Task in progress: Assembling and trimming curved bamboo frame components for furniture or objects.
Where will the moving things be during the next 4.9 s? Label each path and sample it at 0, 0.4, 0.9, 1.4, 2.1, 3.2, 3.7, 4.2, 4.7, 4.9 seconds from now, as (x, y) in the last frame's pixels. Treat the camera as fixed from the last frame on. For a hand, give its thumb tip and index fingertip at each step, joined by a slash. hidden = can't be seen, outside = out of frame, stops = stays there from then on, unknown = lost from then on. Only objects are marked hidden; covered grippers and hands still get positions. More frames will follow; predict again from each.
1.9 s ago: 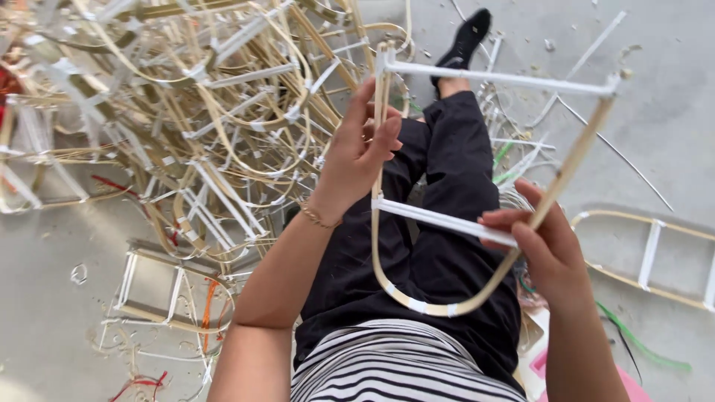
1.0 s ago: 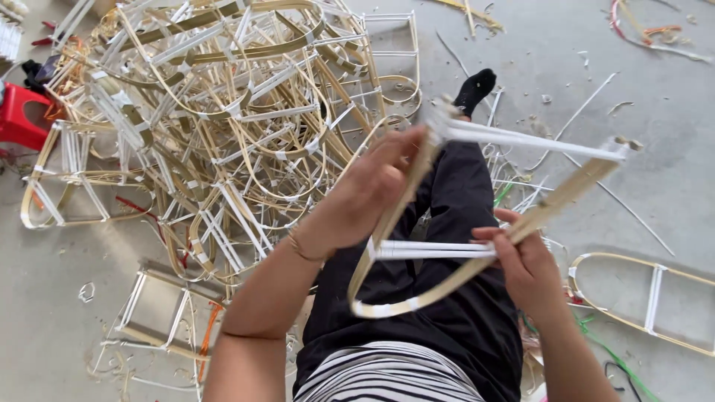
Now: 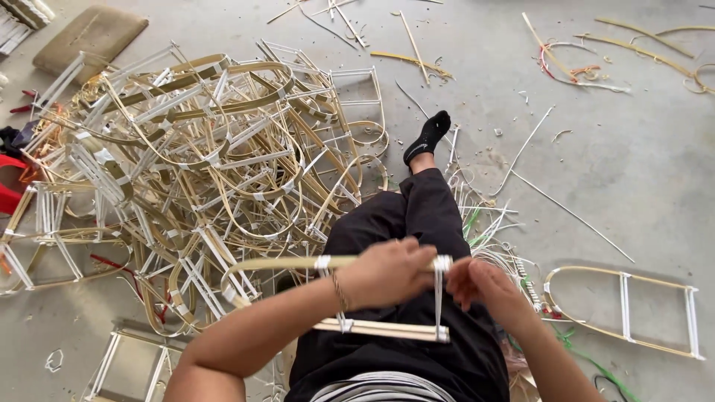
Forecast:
U-shaped bamboo frame with white crossbars: (335, 293) (330, 323) (325, 333) (343, 303) (370, 298) (339, 392) (328, 400) (306, 392) hidden hidden
red-handled pruning shears: hidden hidden hidden (537, 325) hidden (451, 320) (444, 329) (446, 300) (496, 317) (501, 324)
left hand: (433, 282)/(431, 256) (430, 322)/(420, 335) (429, 391)/(423, 370) (426, 333)/(427, 321) (390, 238)/(397, 218) (408, 285)/(418, 291) (401, 305)/(413, 297) (380, 281)/(389, 278) (293, 158)/(282, 121) (388, 272)/(393, 252)
right hand: (482, 260)/(454, 269) (451, 327)/(456, 351) (443, 370)/(433, 391) (451, 337)/(451, 348) (509, 377)/(533, 351) (458, 371)/(447, 304) (452, 377)/(443, 312) (441, 336)/(441, 311) (486, 333)/(505, 313) (482, 337)/(492, 322)

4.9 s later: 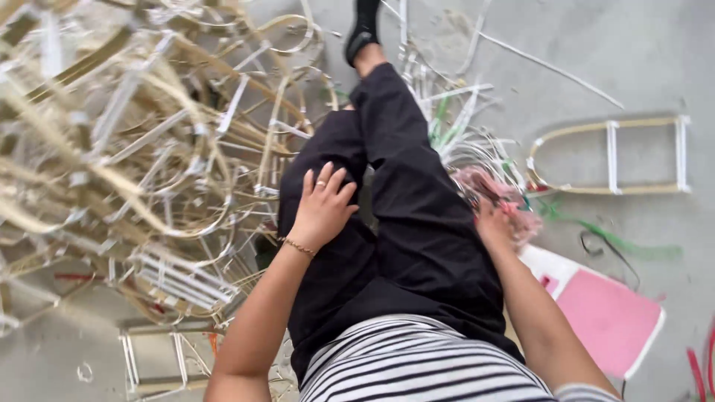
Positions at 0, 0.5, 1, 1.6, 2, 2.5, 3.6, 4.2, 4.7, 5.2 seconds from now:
U-shaped bamboo frame with white crossbars: (612, 156) (612, 156) (625, 140) (327, 164) (352, 184) (353, 183) (339, 203) (333, 207) (342, 215) (332, 238)
red-handled pruning shears: (491, 203) (508, 219) (508, 219) hidden hidden hidden hidden hidden hidden hidden
left hand: (356, 208)/(354, 185) (367, 204)/(359, 195) (368, 205)/(360, 199) (275, 195)/(296, 208) (281, 219)/(296, 239) (285, 221)/(299, 244) (273, 192)/(289, 196) (273, 207)/(285, 208) (284, 211)/(295, 215) (257, 174)/(221, 135)
right hand: (475, 216)/(483, 198) (525, 192)/(541, 179) (569, 138)/(577, 138) (373, 284)/(373, 274) (423, 191)/(404, 176) (425, 188)/(407, 178) (400, 209)/(387, 196) (402, 196)/(384, 193) (403, 193)/(404, 214) (403, 167)/(403, 118)

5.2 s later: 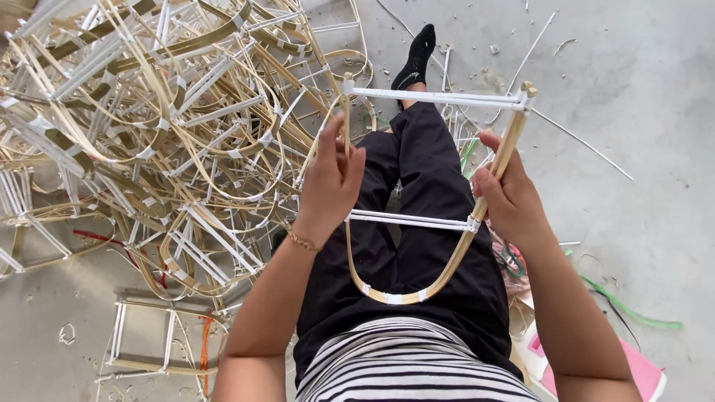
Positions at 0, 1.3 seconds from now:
U-shaped bamboo frame with white crossbars: (416, 212) (326, 270)
left hand: (362, 151)/(343, 115) (430, 244)/(439, 223)
right hand: (481, 172)/(485, 137) (463, 222)/(463, 246)

